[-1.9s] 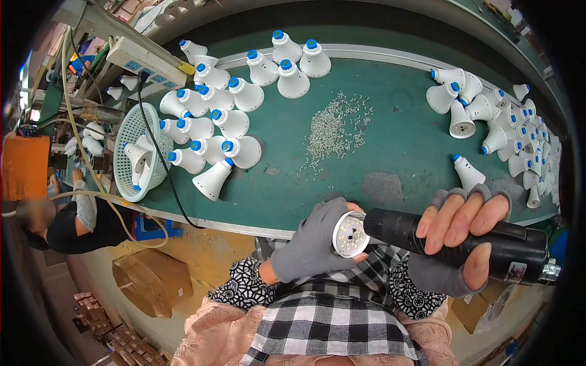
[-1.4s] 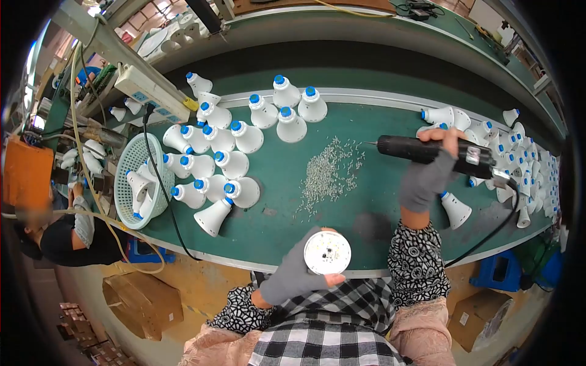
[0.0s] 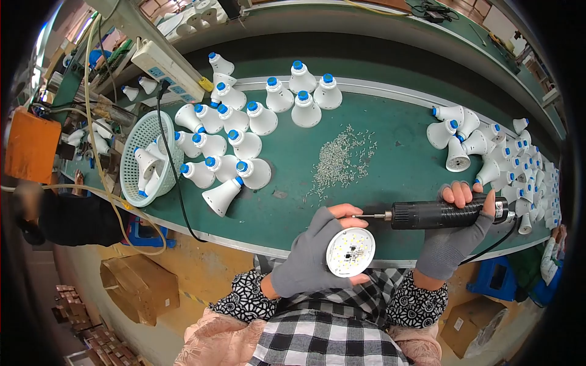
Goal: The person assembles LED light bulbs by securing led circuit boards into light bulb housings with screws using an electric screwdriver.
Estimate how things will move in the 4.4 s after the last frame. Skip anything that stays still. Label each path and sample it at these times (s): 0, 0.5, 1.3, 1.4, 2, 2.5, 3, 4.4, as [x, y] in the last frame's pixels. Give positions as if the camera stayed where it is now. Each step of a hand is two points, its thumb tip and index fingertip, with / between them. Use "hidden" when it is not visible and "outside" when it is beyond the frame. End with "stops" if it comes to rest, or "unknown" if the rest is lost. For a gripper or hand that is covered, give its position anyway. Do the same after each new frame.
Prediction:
black electric screwdriver: [444, 214] [446, 221] [455, 227] [457, 228] [463, 246] [451, 265] [450, 263] [443, 177]
white LED bulb with blue cap: [349, 253] [351, 253] [355, 255] [356, 255] [338, 242] [338, 240] [343, 243] [323, 213]
left hand: [366, 279]/[364, 226] [364, 270]/[365, 226] [365, 272]/[370, 230] [365, 271]/[371, 230] [359, 265]/[345, 221] [358, 256]/[343, 216] [359, 257]/[352, 219] [324, 222]/[333, 203]
right hand: [493, 194]/[480, 190] [497, 202]/[485, 196] [507, 216]/[495, 198] [508, 217]/[498, 199] [518, 245]/[510, 223] [497, 276]/[492, 251] [488, 278]/[484, 253] [460, 163]/[462, 155]

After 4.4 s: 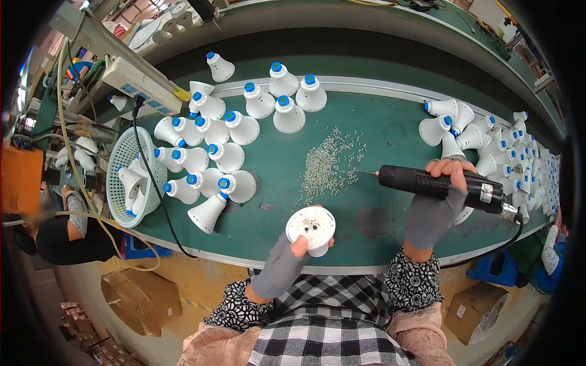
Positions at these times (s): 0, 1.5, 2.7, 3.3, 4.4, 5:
black electric screwdriver: [440, 186] [452, 241] [452, 244] [459, 255] [449, 272] [445, 278]
white LED bulb with blue cap: [311, 231] [345, 260] [350, 267] [334, 253] [341, 257] [342, 257]
left hand: [312, 244]/[322, 216] [355, 276]/[358, 235] [359, 284]/[365, 242] [355, 273]/[338, 230] [358, 268]/[350, 234] [360, 271]/[346, 234]
right hand: [458, 170]/[459, 161] [496, 231]/[494, 214] [494, 234]/[494, 214] [502, 253]/[502, 231] [479, 276]/[488, 253] [475, 285]/[485, 264]

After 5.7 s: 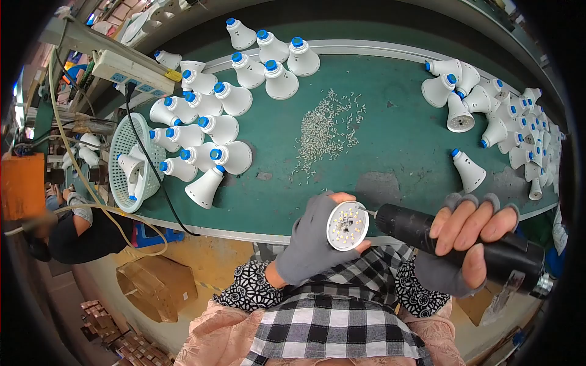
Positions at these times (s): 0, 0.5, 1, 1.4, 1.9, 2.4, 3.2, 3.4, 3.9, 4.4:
black electric screwdriver: [460, 244] [418, 210] [402, 217] [399, 213] [401, 212] [402, 215] [404, 215] [407, 215] [431, 198] [433, 191]
white LED bulb with blue cap: [347, 226] [342, 205] [364, 201] [364, 204] [364, 202] [366, 203] [369, 204] [372, 204] [406, 21] [414, 22]
white LED bulb with blue cap: [240, 35] [240, 35] [240, 35] [240, 35] [240, 35] [240, 35] [240, 35] [240, 35] [240, 35] [269, 69]
left hand: [365, 247]/[349, 199] [321, 188]/[338, 170] [364, 223]/[350, 167] [366, 223]/[353, 170] [360, 219]/[351, 171] [361, 220]/[354, 174] [363, 220]/[357, 172] [372, 222]/[359, 169] [401, 27]/[388, 14] [279, 34]/[272, 16]
right hand: [473, 255]/[493, 229] [413, 195]/[411, 173] [390, 202]/[391, 186] [386, 204]/[389, 192] [386, 202]/[391, 190] [387, 204]/[392, 190] [387, 204]/[393, 192] [390, 205]/[395, 194] [430, 186]/[426, 171] [431, 185]/[425, 170]

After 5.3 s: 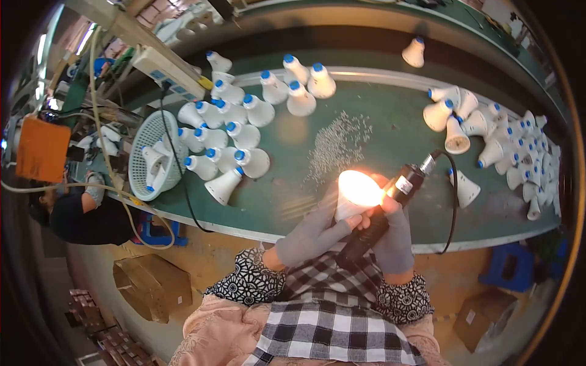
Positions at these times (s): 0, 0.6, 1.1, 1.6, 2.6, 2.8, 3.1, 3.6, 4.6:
black electric screwdriver: [382, 216] [377, 220] [379, 219] [378, 221] [418, 166] [414, 165] [426, 171] [431, 191] [438, 197]
white LED bulb with blue cap: [356, 199] [353, 208] [356, 207] [356, 208] [328, 214] [329, 215] [334, 218] [348, 233] [348, 238]
left hand: [357, 222]/[366, 196] [345, 230]/[350, 203] [348, 228]/[347, 193] [349, 231]/[341, 193] [332, 223]/[329, 188] [334, 223]/[331, 189] [339, 227]/[336, 184] [351, 246]/[355, 203] [351, 252]/[356, 209]
right hand: [387, 199]/[373, 181] [369, 209]/[371, 191] [380, 203]/[372, 188] [377, 205]/[370, 190] [441, 149]/[438, 148] [436, 147]/[433, 146] [459, 150]/[450, 149] [468, 164]/[457, 165] [480, 176]/[469, 169]

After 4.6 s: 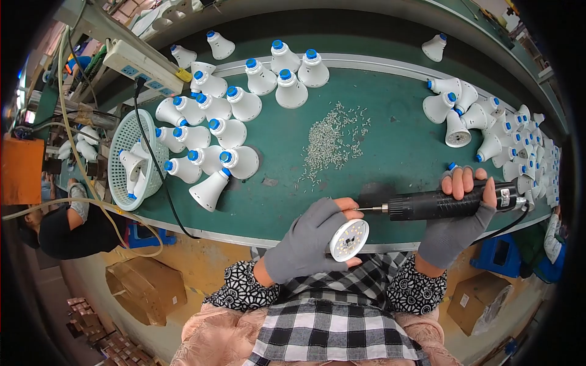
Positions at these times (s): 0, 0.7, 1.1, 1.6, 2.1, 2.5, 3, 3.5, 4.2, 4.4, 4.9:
black electric screwdriver: [449, 203] [461, 232] [451, 251] [450, 254] [449, 256] [455, 239] [426, 178] [418, 170] [439, 198] stops
white LED bulb with blue cap: [348, 240] [337, 232] [341, 233] [344, 235] [346, 236] [343, 230] [302, 213] [306, 211] [344, 225] [341, 224] [345, 231]
left hand: [355, 260]/[360, 215] [356, 256]/[343, 210] [357, 252]/[349, 209] [359, 252]/[349, 211] [360, 252]/[353, 213] [361, 255]/[345, 207] [293, 214]/[321, 201] [315, 232]/[318, 199] [359, 256]/[356, 203] [356, 253]/[351, 203] [357, 254]/[355, 206]
right hand: [492, 184]/[481, 176] [512, 232]/[504, 213] [495, 265]/[493, 240] [491, 277]/[492, 243] [480, 286]/[485, 251] [496, 255]/[494, 229] [452, 164]/[449, 160] [440, 154]/[437, 150] [488, 184]/[477, 178] stops

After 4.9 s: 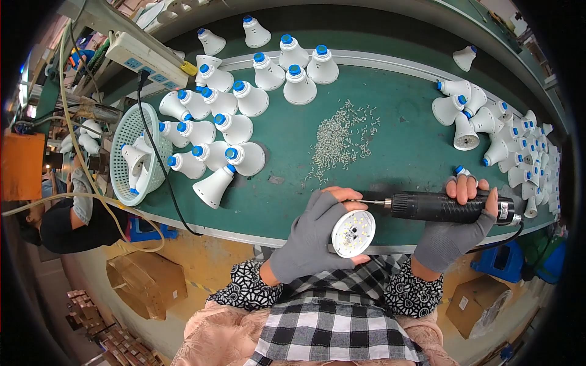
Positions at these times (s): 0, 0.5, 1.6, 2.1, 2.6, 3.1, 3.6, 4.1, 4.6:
black electric screwdriver: [449, 208] [452, 213] [455, 230] [454, 234] [454, 239] [453, 258] [455, 253] [431, 195] [433, 196]
white LED bulb with blue cap: [353, 233] [354, 237] [343, 228] [353, 241] [354, 241] [353, 245] [355, 246] [295, 215] [320, 235]
left hand: [364, 256]/[364, 208] [361, 255]/[366, 211] [361, 254]/[352, 207] [364, 263]/[366, 218] [366, 264]/[367, 218] [364, 267]/[366, 224] [364, 270]/[366, 227] [269, 219]/[314, 200] [334, 258]/[331, 216]
right hand: [496, 193]/[485, 188] [498, 200]/[490, 188] [504, 220]/[497, 205] unknown

